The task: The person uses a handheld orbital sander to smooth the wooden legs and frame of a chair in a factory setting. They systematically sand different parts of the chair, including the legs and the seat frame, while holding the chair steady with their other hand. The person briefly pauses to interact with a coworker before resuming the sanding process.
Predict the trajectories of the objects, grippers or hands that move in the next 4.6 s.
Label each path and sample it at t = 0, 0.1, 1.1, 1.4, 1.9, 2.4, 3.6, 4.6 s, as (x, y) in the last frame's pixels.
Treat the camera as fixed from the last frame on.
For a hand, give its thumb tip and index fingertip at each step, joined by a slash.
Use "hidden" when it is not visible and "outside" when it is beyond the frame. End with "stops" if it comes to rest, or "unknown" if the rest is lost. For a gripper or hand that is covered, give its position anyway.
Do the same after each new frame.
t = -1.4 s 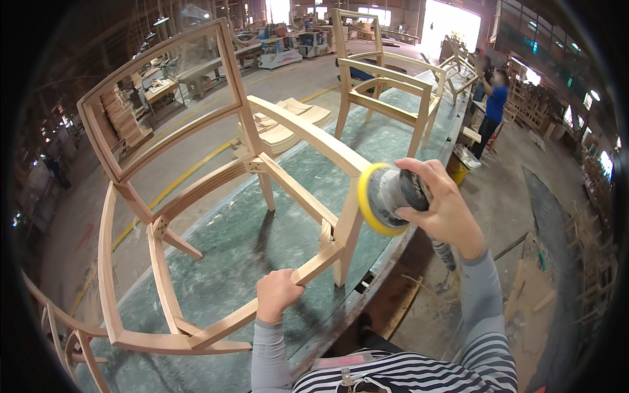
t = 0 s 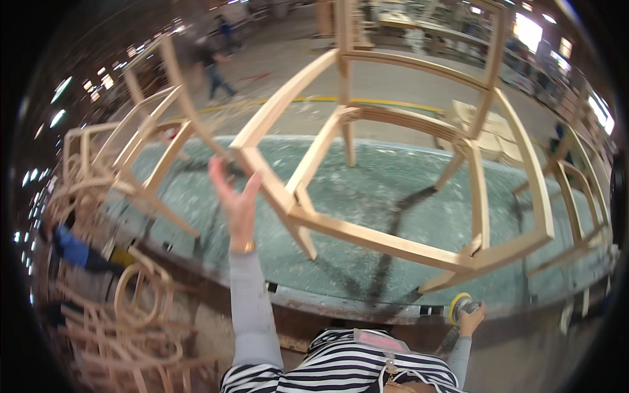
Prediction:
orbital sander with yellow pad: (462, 309) (462, 301) hidden hidden (459, 267) (459, 267) (459, 267) (455, 272)
wooden armchair frame: (403, 157) (403, 157) (390, 153) (386, 152) (383, 154) (385, 151) (368, 130) (354, 186)
left hand: (253, 186)/(213, 169) (253, 178)/(221, 161) (259, 162)/(255, 160) (263, 160)/(257, 161) (262, 164)/(258, 165) (257, 166)/(251, 166) (272, 88)/(267, 74) (297, 156)/(288, 149)
right hand: (461, 311)/(483, 298) (462, 303)/(481, 288) (547, 231)/(538, 217) (562, 232)/(552, 213) (555, 230)/(550, 218) (556, 238)/(549, 227) (373, 244)/(371, 243) (453, 271)/(463, 254)

